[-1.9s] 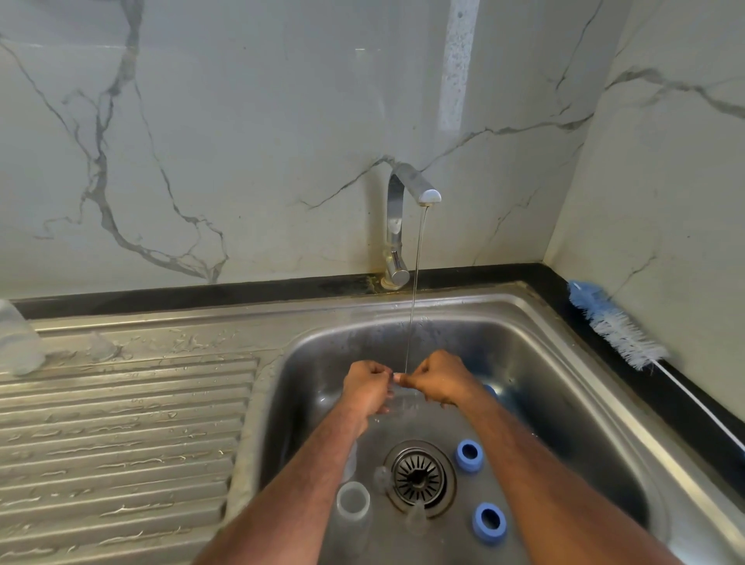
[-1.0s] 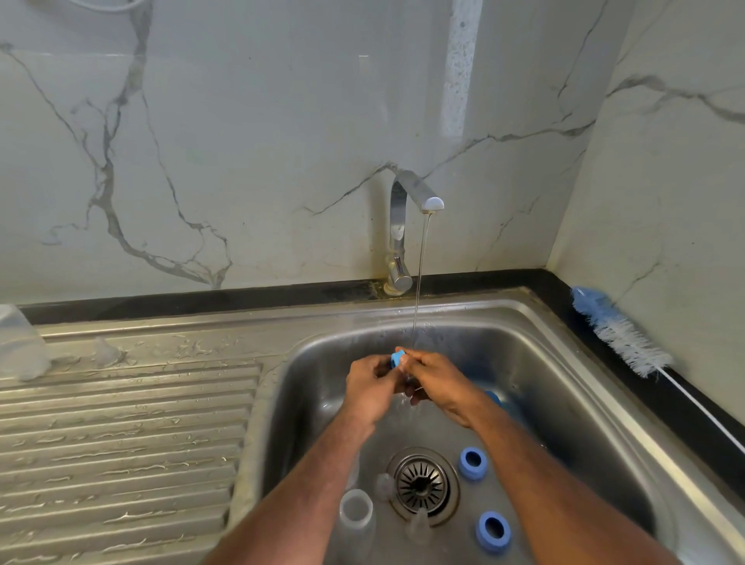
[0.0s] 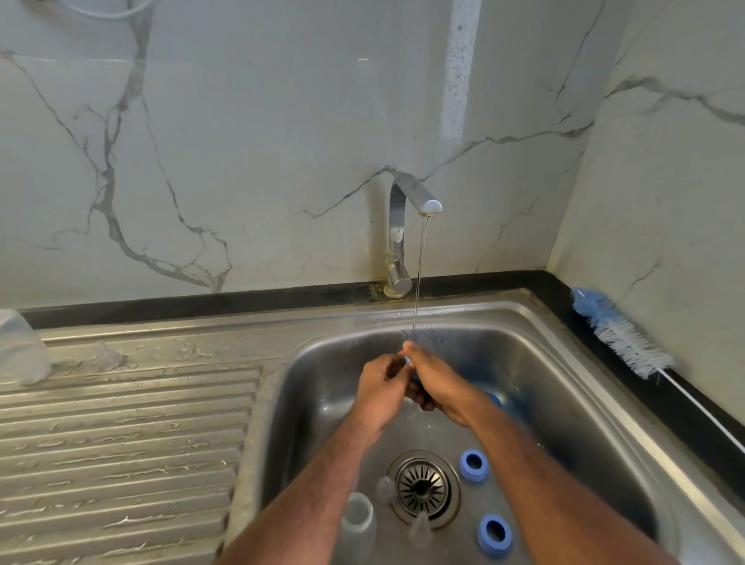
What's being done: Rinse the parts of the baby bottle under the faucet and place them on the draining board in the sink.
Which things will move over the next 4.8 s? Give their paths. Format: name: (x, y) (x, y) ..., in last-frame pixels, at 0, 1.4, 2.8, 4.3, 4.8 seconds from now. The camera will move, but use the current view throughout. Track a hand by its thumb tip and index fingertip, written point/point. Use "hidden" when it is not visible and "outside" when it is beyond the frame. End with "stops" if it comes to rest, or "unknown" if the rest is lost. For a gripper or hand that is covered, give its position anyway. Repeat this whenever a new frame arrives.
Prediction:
light blue bottle collar ring: (407, 361) (407, 377) (335, 366) (166, 353) (166, 353)
blue dome bottle cap: (494, 400) (494, 400) (494, 400) (494, 400) (477, 409)
left hand: (413, 364)/(418, 371) (384, 375)/(390, 368) (211, 379)/(211, 390) (376, 355)/(376, 370) (400, 370)/(402, 377)
right hand: (407, 344)/(396, 365) (400, 393)/(404, 362) (324, 386)/(319, 353) (439, 383)/(432, 380) (480, 409)/(474, 398)

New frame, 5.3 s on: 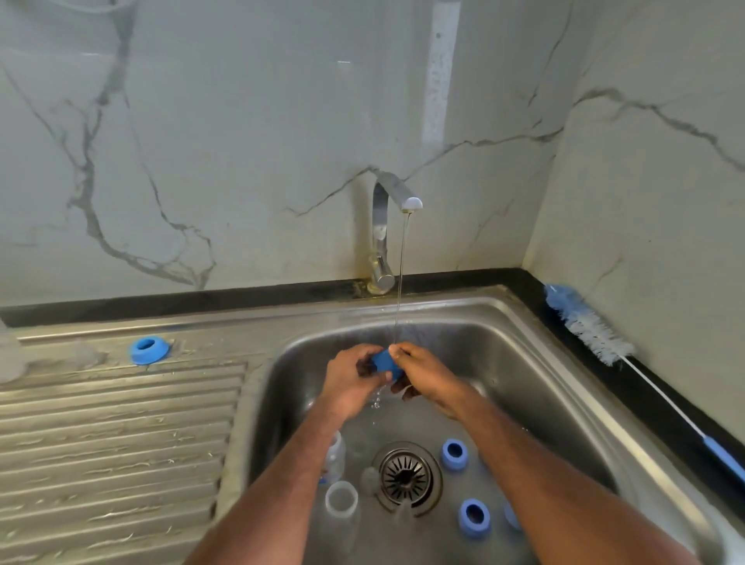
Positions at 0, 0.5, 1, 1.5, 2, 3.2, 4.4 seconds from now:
blue dome bottle cap: (388, 363) (390, 349) (392, 342) (393, 344) (390, 343) (395, 352) (396, 371)
left hand: (391, 378)/(386, 357) (392, 364)/(393, 344) (392, 351)/(386, 343) (395, 353)/(392, 338) (398, 349)/(400, 339) (387, 343)/(403, 348) (374, 364)/(386, 368)
right hand: (394, 349)/(384, 357) (398, 334)/(384, 338) (405, 326)/(384, 332) (403, 329)/(381, 332) (399, 329)/(378, 330) (402, 330)/(391, 340) (385, 382)/(395, 381)

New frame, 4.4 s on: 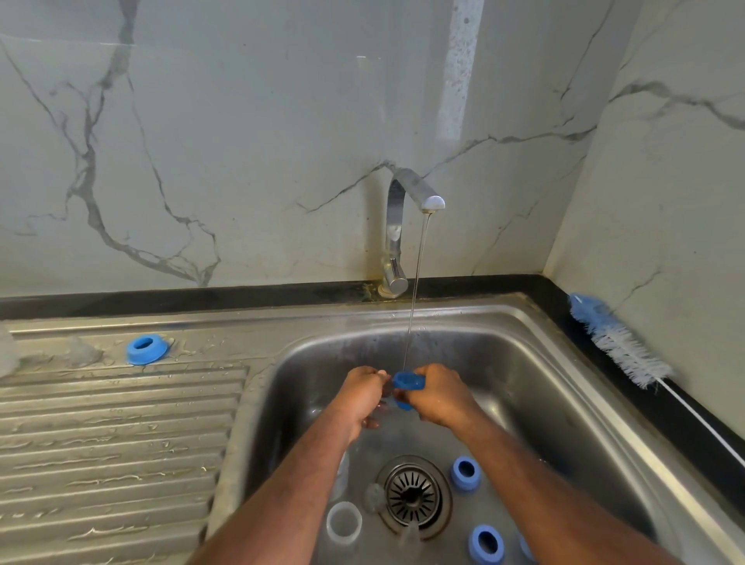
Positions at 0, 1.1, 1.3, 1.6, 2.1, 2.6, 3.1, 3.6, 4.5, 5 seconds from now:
blue dome bottle cap: (407, 384) (392, 363) (397, 363) (397, 363) (396, 365) (406, 369) (405, 376) (407, 373) (400, 356) (405, 400)
left hand: (383, 373)/(396, 378) (374, 351)/(397, 365) (382, 353)/(398, 362) (380, 353)/(401, 364) (380, 355)/(399, 366) (392, 363)/(404, 366) (413, 386)/(402, 354) (401, 368)/(402, 358) (389, 350)/(403, 350) (369, 372)/(376, 378)
right hand: (393, 393)/(405, 392) (383, 371)/(382, 371) (407, 344)/(402, 358) (418, 336)/(404, 349) (417, 337)/(399, 353) (389, 370)/(390, 367) (398, 401)/(400, 363) (393, 394)/(391, 359) (407, 344)/(398, 341) (395, 420)/(400, 393)

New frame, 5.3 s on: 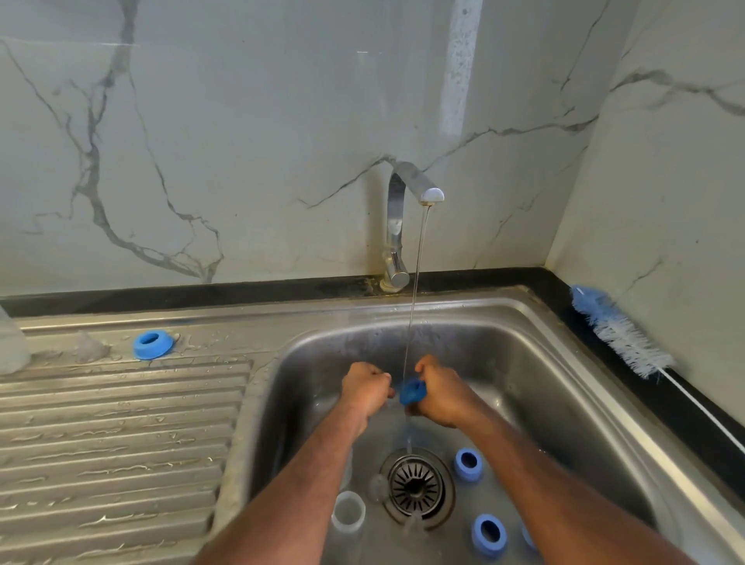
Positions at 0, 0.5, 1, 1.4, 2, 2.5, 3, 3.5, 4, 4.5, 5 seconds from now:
blue dome bottle cap: (412, 390) (399, 381) (345, 368) (220, 333) stops
small clear baby bottle with printed picture: (347, 468) (347, 468) (347, 468) (347, 468) (347, 468) (347, 468) (388, 384) (404, 390) (412, 381) (404, 364) (411, 368)
left hand: (383, 379)/(392, 384) (354, 390)/(364, 396) (232, 367)/(241, 375) (148, 359)/(155, 368) (191, 350)/(197, 358) (307, 363)/(313, 371) (357, 366)/(364, 351) (395, 403)/(386, 367) (386, 406)/(381, 378) (392, 354)/(417, 381) (406, 365)/(415, 371)
right hand: (403, 407)/(413, 368) (391, 393)/(399, 360) (339, 388)/(341, 347) (208, 352)/(221, 302) (250, 343)/(249, 317) (325, 473)/(323, 418) (387, 382)/(395, 358) (395, 387)/(399, 359) (399, 385)/(405, 360) (419, 335)/(395, 349) (409, 335)/(401, 345)

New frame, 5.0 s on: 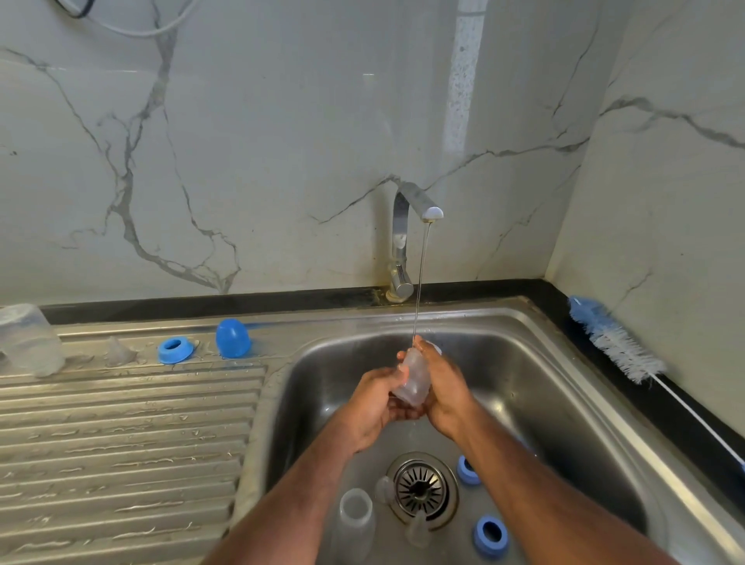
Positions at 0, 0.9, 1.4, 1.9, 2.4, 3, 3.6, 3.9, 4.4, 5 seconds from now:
small clear baby bottle with printed picture: (416, 374) (411, 366) (409, 363) (406, 360) (412, 357) (406, 358) (412, 353) (395, 369) (401, 410) (410, 393)
left hand: (410, 371)/(419, 377) (423, 379)/(410, 348) (421, 374)/(412, 347) (410, 369)/(404, 347) (418, 372)/(410, 349) (410, 364)/(397, 333) (413, 351)/(418, 358) (409, 391)/(390, 361) (386, 394)/(385, 380) (394, 403)/(394, 380)
right hand: (414, 343)/(406, 352) (430, 358)/(403, 375) (413, 349)/(390, 369) (402, 353)/(397, 350) (405, 346)/(409, 344) (412, 343)/(421, 332) (414, 335)/(401, 339) (393, 356)/(398, 347) (392, 397)/(396, 393) (395, 394)/(403, 366)

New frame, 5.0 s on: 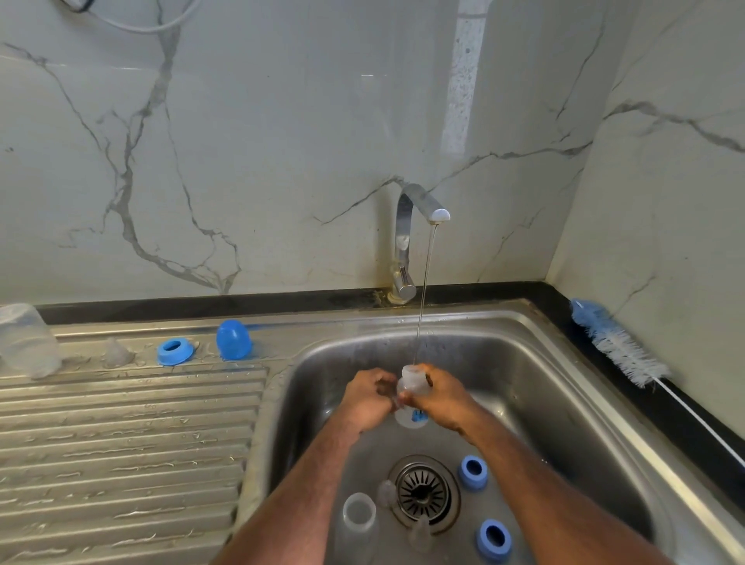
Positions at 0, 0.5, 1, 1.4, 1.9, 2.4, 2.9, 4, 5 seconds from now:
small clear baby bottle with printed picture: (412, 396) (415, 401) (409, 404) (413, 404) (409, 401) (416, 412) (405, 409) outside outside
left hand: (397, 405)/(397, 382) (379, 397)/(395, 389) (392, 385)/(404, 387) (381, 385)/(396, 373) (400, 297)/(398, 271) (395, 330)/(397, 303) (365, 386)/(374, 392) outside outside
right hand: (398, 397)/(405, 369) (404, 413)/(406, 398) (402, 378)/(410, 397) (407, 420)/(408, 392) (403, 398)/(410, 380) (399, 400)/(409, 390) (408, 421)/(407, 389) outside outside

